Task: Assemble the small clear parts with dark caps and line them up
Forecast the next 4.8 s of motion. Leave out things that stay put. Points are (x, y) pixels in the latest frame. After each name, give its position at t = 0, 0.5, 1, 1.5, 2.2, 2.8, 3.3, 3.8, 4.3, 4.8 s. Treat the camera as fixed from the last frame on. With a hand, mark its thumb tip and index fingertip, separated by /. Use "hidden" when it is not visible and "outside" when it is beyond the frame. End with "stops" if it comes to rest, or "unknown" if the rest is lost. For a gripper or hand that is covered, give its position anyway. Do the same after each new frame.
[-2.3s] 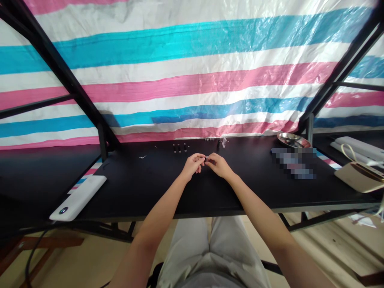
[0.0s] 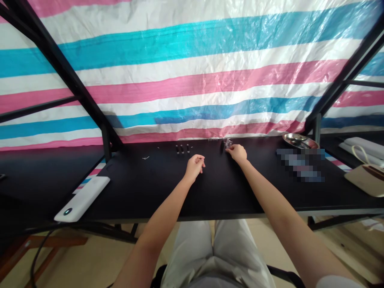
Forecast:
small dark cap: (188, 148) (188, 148) (188, 148) (193, 148) (200, 147) (206, 156) stops
small clear part: hidden hidden hidden hidden (206, 147) (212, 157) (212, 157) (212, 156) stops
left hand: (204, 160)/(204, 159) (204, 159)/(204, 159) (203, 160)/(204, 159) (191, 149)/(187, 141) (198, 147)/(198, 146) (207, 157)/(205, 155) (205, 157)/(204, 155) (205, 156)/(203, 155) (204, 157)/(203, 155) (205, 159)/(204, 158)
right hand: (227, 150)/(229, 150) (227, 152)/(229, 151) (218, 155)/(217, 155) (213, 162)/(212, 164) (215, 157)/(213, 157) (215, 156)/(214, 160) (215, 156)/(216, 161) (215, 157)/(215, 157) stops

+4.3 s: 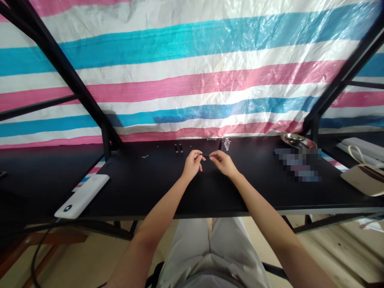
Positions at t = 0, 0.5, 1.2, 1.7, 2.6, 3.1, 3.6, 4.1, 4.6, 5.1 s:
small dark cap: (203, 155) (205, 157) (205, 158) (205, 161) (221, 147) stops
small clear part: (209, 155) (207, 154) (208, 159) hidden hidden hidden (228, 148) stops
left hand: (202, 156)/(201, 154) (203, 158)/(203, 157) (207, 161)/(206, 159) (203, 160)/(205, 158) (205, 158)/(206, 161) (206, 159)/(206, 162) stops
right hand: (211, 158)/(210, 157) (212, 157)/(211, 156) (209, 161)/(208, 160) (207, 166)/(206, 164) (222, 150)/(223, 150) (222, 151)/(223, 150) (228, 151)/(229, 151) (227, 152)/(228, 152) (227, 153)/(228, 154) (230, 157)/(231, 157)

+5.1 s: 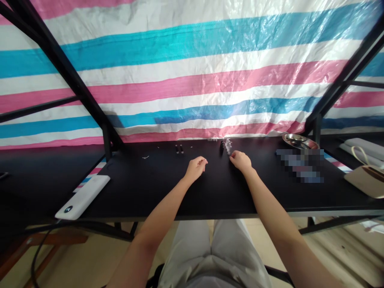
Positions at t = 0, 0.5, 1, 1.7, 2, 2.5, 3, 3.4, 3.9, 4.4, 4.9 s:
small dark cap: (182, 149) (182, 149) (188, 152) (196, 157) (198, 158) (201, 157) (202, 158) stops
small clear part: hidden hidden hidden (200, 159) (204, 159) (207, 159) stops
left hand: (206, 161)/(207, 165) (201, 157)/(201, 154) (184, 149)/(180, 140) (195, 153)/(195, 155) (201, 154)/(198, 156) (206, 158)/(203, 157) (205, 159)/(205, 156) (206, 160)/(206, 157) (206, 160)/(206, 158) (206, 158)/(204, 164) (204, 156)/(202, 164)
right hand: (231, 157)/(232, 158) (229, 158)/(230, 159) (229, 158)/(230, 159) (224, 155)/(226, 158) (207, 161)/(209, 163) (209, 160)/(210, 165) (213, 158)/(212, 158) (214, 157)/(214, 162) (215, 157)/(215, 163) (214, 159)/(214, 162) (213, 160)/(211, 160)

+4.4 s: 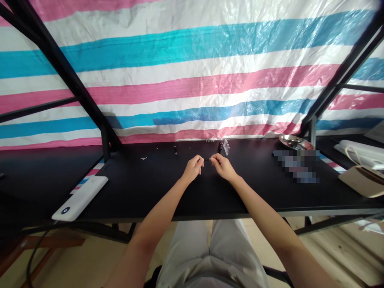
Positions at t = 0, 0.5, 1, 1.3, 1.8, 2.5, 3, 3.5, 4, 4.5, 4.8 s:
small dark cap: (202, 161) (201, 161) (202, 161) (203, 161) (202, 163) (200, 162) (205, 163) (205, 165) (209, 163) (220, 153) (220, 152)
right hand: (212, 159)/(212, 163) (211, 161)/(209, 160) (210, 161)/(210, 159) (212, 160)/(212, 158) (211, 163)/(209, 163) (211, 166)/(209, 165) (210, 165)/(209, 162) (208, 168)/(206, 166) (210, 165)/(210, 163) (221, 155)/(222, 155) (221, 155)/(222, 155)

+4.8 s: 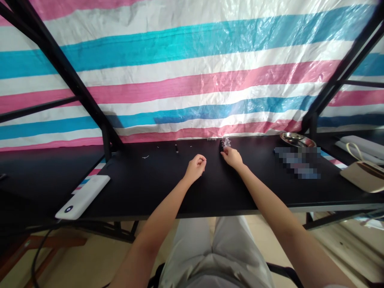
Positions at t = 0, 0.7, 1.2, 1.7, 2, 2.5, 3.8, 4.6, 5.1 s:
small dark cap: (177, 148) (177, 148) (177, 148) (177, 148) (178, 151) hidden (204, 160) (201, 156) (205, 157)
left hand: (206, 162)/(205, 162) (206, 165)/(208, 165) (206, 165)/(208, 165) (203, 164)/(205, 163) (188, 154)/(187, 153) (181, 151)/(174, 147) (209, 162)/(208, 159) (204, 157)/(203, 155) (202, 156)/(203, 159)
right hand: (222, 153)/(223, 153) (228, 154)/(230, 155) (228, 156)/(229, 156) (226, 159)/(230, 161) (223, 158)/(228, 162) (223, 158)/(228, 162) (211, 159)/(212, 164) (213, 157)/(214, 160) (213, 157)/(213, 160)

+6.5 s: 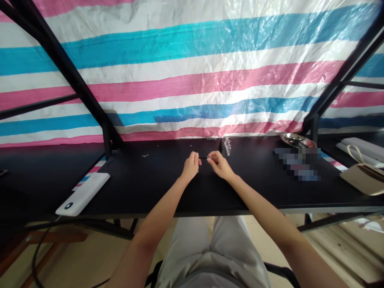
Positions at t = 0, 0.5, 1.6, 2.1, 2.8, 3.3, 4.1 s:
small dark cap: (201, 158) (202, 159) (201, 157) (202, 155) (202, 158) (196, 157) (220, 152)
small clear part: (206, 158) (207, 159) (207, 156) (208, 156) (207, 160) (224, 156) (229, 154)
left hand: (198, 154)/(199, 160) (198, 155)/(200, 161) (196, 154)/(198, 158) (197, 151)/(199, 155) (206, 159)/(204, 158) (200, 159)/(199, 157) (223, 157)/(220, 157)
right hand: (209, 160)/(209, 157) (209, 161)/(208, 159) (212, 160)/(209, 158) (213, 159)/(212, 158) (210, 163)/(208, 161) (224, 158)/(224, 158) (229, 157)/(230, 157)

